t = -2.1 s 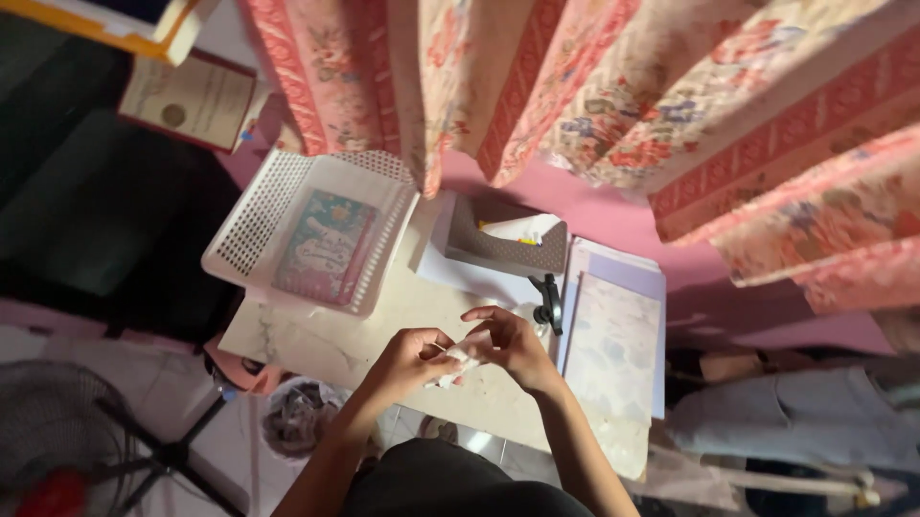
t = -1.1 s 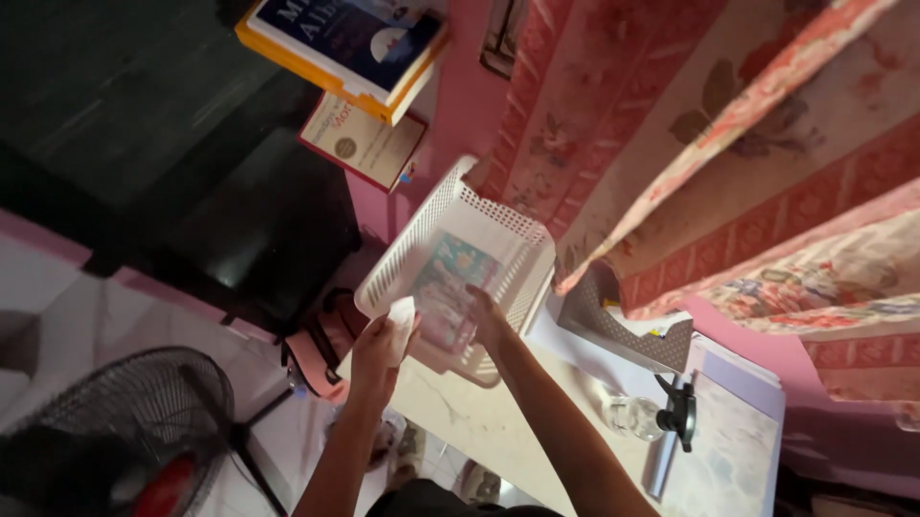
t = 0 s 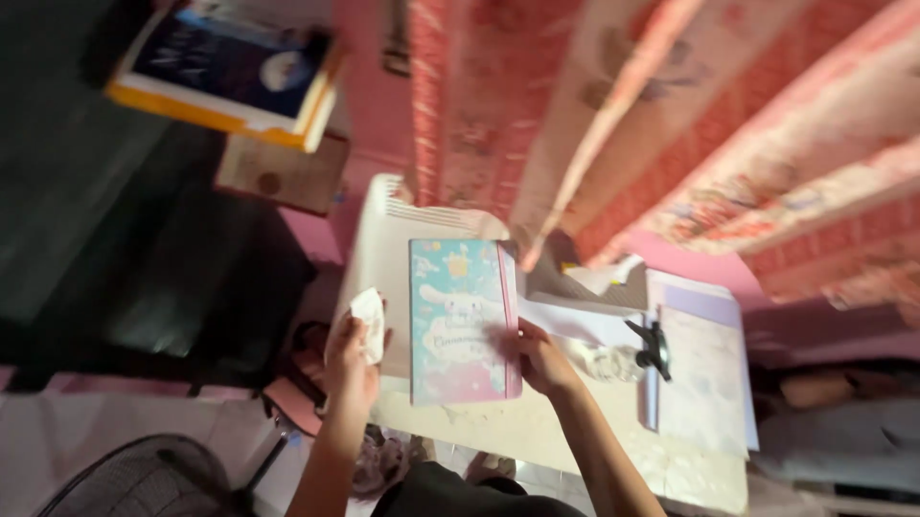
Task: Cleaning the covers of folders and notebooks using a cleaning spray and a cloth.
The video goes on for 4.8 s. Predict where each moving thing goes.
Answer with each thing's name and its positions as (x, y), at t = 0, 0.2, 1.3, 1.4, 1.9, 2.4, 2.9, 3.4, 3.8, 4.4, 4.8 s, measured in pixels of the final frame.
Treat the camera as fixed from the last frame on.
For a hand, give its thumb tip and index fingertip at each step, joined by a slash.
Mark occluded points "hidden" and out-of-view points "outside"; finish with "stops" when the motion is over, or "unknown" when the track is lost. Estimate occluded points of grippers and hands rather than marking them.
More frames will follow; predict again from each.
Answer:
teal and pink Cinnamoroll notebook: (463, 320) (502, 346) outside outside (854, 513) (806, 437) (829, 503) (746, 449) (737, 452) (815, 504) outside
crumpled white tissue: (368, 322) (434, 327) (741, 397) (746, 399) (771, 403) (689, 330) (747, 380) (919, 480) (901, 471) (802, 401) (783, 404)
left hand: (358, 316)/(360, 300) (429, 320)/(431, 303) (759, 428)/(751, 412) (760, 430)/(749, 427) (791, 428)/(778, 433) (708, 350)/(698, 343) (760, 406)/(753, 398) (902, 508)/outside (866, 491)/(898, 478) (757, 401)/(806, 390) (785, 408)/(786, 386)
right hand: (506, 343)/(496, 325) (540, 370)/(534, 355) (833, 497)/(836, 485) (851, 477)/(876, 467) (882, 433)/(873, 440) outside (816, 466)/(802, 445) (809, 451)/(777, 426) (800, 450)/(775, 418) (850, 491)/(818, 451) (882, 506)/(833, 459)

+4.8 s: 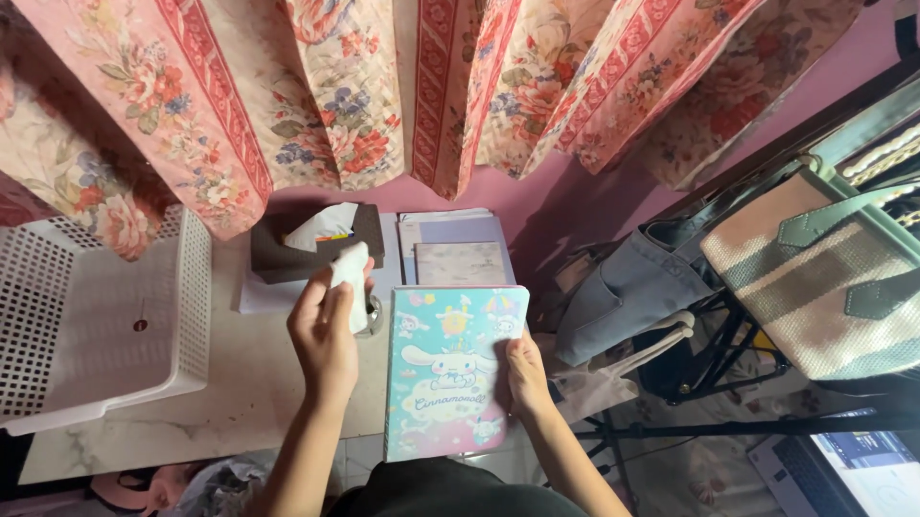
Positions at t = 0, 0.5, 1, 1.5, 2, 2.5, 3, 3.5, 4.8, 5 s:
teal and pink Cinnamoroll notebook: (453, 372) (447, 375) (451, 375) (472, 371) (470, 374) (476, 375) (469, 372) (482, 380) (453, 350) (459, 357)
crumpled white tissue: (351, 281) (461, 308) (451, 318) (454, 317) (465, 317) (434, 317) (480, 310) (436, 319) (507, 310) (453, 299)
left hand: (350, 285)/(350, 264) (443, 321)/(456, 308) (440, 315)/(437, 305) (443, 317)/(440, 307) (460, 317)/(454, 309) (431, 315)/(424, 308) (477, 311)/(468, 306) (426, 317)/(424, 309) (529, 415)/(515, 323) (477, 384)/(457, 302)
right hand: (517, 334)/(493, 313) (502, 340)/(479, 326) (500, 351)/(486, 337) (518, 343)/(508, 319) (514, 339)/(503, 327) (522, 331)/(510, 319) (511, 335)/(501, 321) (525, 331)/(510, 326) (517, 323)/(504, 299) (522, 328)/(505, 310)

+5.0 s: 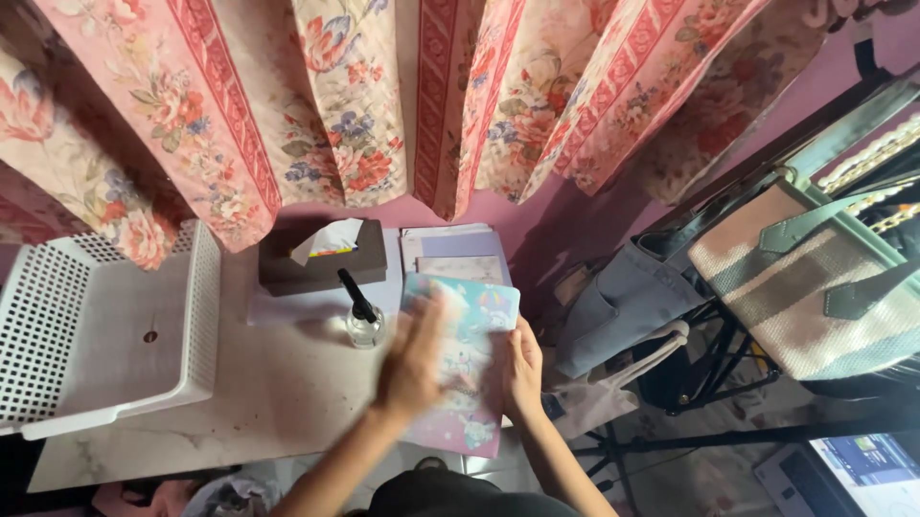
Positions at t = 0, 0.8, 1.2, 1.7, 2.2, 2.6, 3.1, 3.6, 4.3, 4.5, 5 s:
teal and pink Cinnamoroll notebook: (454, 362) (455, 373) (452, 367) (456, 357) (457, 351) (466, 350) (484, 334) (467, 362) (463, 342) (464, 338) (457, 359)
crumpled white tissue: (447, 303) (455, 291) (458, 305) (486, 373) (437, 303) (466, 376) (469, 384) (444, 352) (474, 356) (483, 398) (453, 290)
left hand: (470, 386)/(451, 306) (476, 377)/(468, 296) (480, 410)/(466, 310) (476, 469)/(483, 376) (461, 382)/(440, 299) (462, 474)/(474, 390) (458, 399)/(470, 395) (399, 427)/(442, 360) (445, 465)/(475, 368) (442, 515)/(483, 415) (428, 368)/(455, 296)
right hand: (516, 333)/(500, 316) (513, 329)/(502, 316) (516, 324)/(502, 317) (516, 314)/(503, 306) (517, 306)/(499, 305) (515, 296)/(502, 305) (523, 366)/(499, 339) (501, 362)/(513, 300) (496, 346)/(507, 293) (503, 335)/(509, 292) (497, 341)/(493, 301)

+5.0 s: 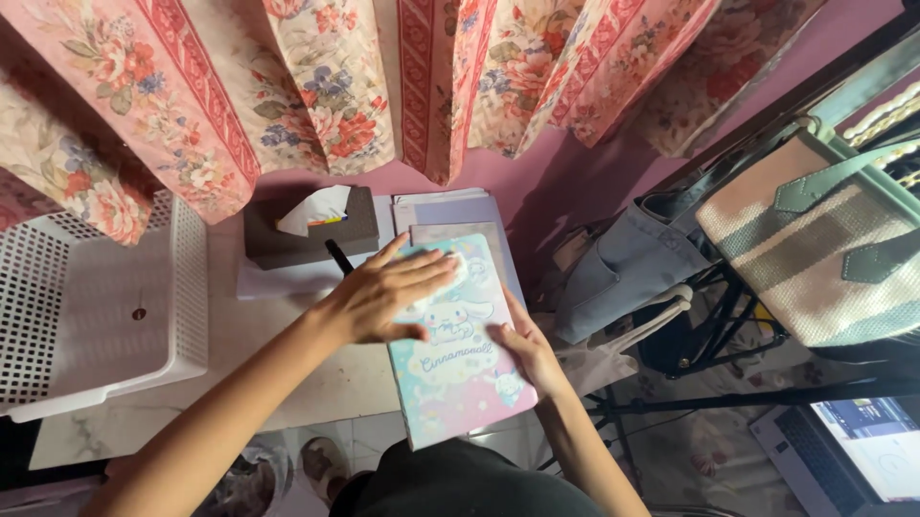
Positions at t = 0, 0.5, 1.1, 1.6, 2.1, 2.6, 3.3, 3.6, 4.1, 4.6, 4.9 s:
teal and pink Cinnamoroll notebook: (457, 339) (454, 334) (443, 356) (475, 325) (496, 362) (505, 392) (489, 374) (482, 380) (488, 362) (499, 375) (508, 375)
crumpled white tissue: (453, 269) (493, 353) (449, 268) (521, 388) (549, 290) (567, 357) (548, 362) (530, 293) (530, 312) (555, 393) (563, 421)
left hand: (427, 350)/(455, 275) (477, 458)/(499, 368) (436, 335)/(456, 272) (481, 474)/(518, 397) (526, 365)/(556, 298) (534, 383)/(570, 361) (513, 400)/(548, 373) (515, 329)/(535, 298) (512, 317)/(532, 312) (526, 388)/(566, 397) (530, 430)/(579, 437)
right hand: (498, 321)/(494, 279) (505, 315)/(491, 290) (476, 370)/(475, 294) (535, 346)/(524, 291) (522, 394)/(566, 338) (503, 438)/(575, 387) (508, 416)/(559, 358) (501, 411)/(541, 339) (536, 414)/(543, 326) (557, 364)/(552, 333) (557, 361)/(553, 331)

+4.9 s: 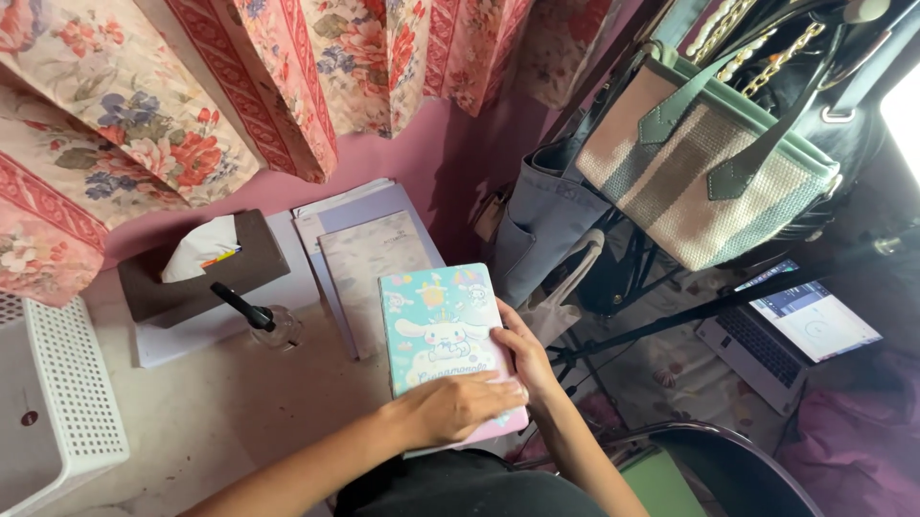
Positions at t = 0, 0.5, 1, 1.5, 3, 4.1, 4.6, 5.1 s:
teal and pink Cinnamoroll notebook: (451, 358) (447, 344) (474, 321) (464, 346) (363, 356) (358, 342) (354, 342) (348, 343)
crumpled white tissue: (510, 386) (514, 403) (438, 397) (365, 289) (269, 289) (288, 283) (263, 271) (287, 289)
left hand: (482, 405)/(527, 397) (469, 415)/(518, 413) (415, 405)/(438, 401) (349, 296)/(349, 272) (276, 325)/(271, 308) (283, 307)/(285, 299) (254, 294)/(257, 281) (281, 313)/(282, 302)
right hand: (493, 330)/(485, 300) (490, 321)/(485, 293) (516, 310)/(514, 277) (469, 337)/(453, 329) (396, 388)/(404, 362) (390, 372)/(396, 345) (387, 372)/(394, 342) (380, 373)/(387, 345)

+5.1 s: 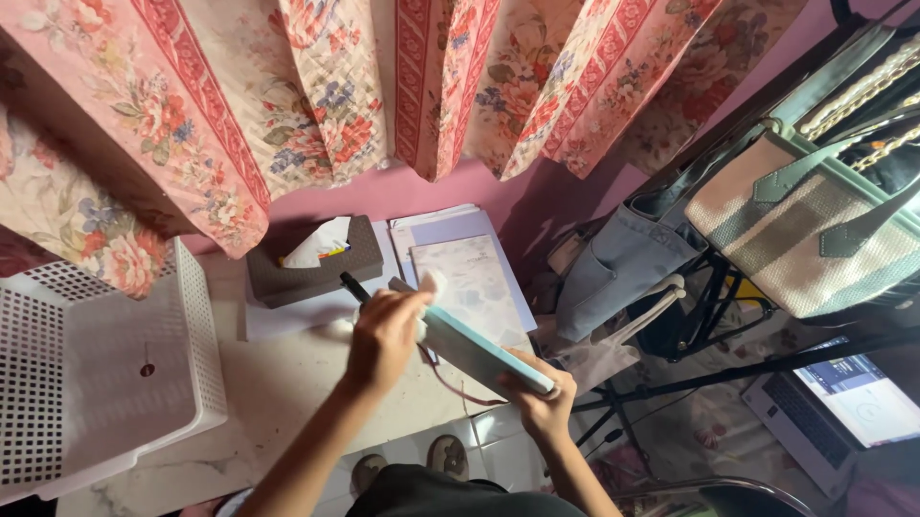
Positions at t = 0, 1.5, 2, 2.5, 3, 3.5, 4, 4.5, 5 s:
teal and pink Cinnamoroll notebook: (471, 345) (478, 348) (465, 352) (439, 349) (423, 356) (415, 359) (424, 354) (441, 357) (441, 360)
crumpled white tissue: (431, 286) (431, 288) (429, 314) (446, 334) (483, 360) (501, 373) (506, 368) (457, 343) (469, 351)
left hand: (420, 307)/(427, 298) (413, 300)/(419, 291) (415, 322)/(417, 312) (417, 343)/(432, 329) (464, 374)/(465, 360) (488, 389)/(490, 386) (493, 379)/(496, 369) (438, 353)/(443, 347) (457, 355)/(463, 353)
right hand: (498, 378)/(508, 352) (514, 373)/(524, 350) (496, 379)/(502, 356) (475, 374)/(481, 352) (469, 379)/(475, 374) (457, 384)/(466, 363) (478, 370)/(478, 354) (472, 372)/(486, 351) (472, 372)/(488, 350)

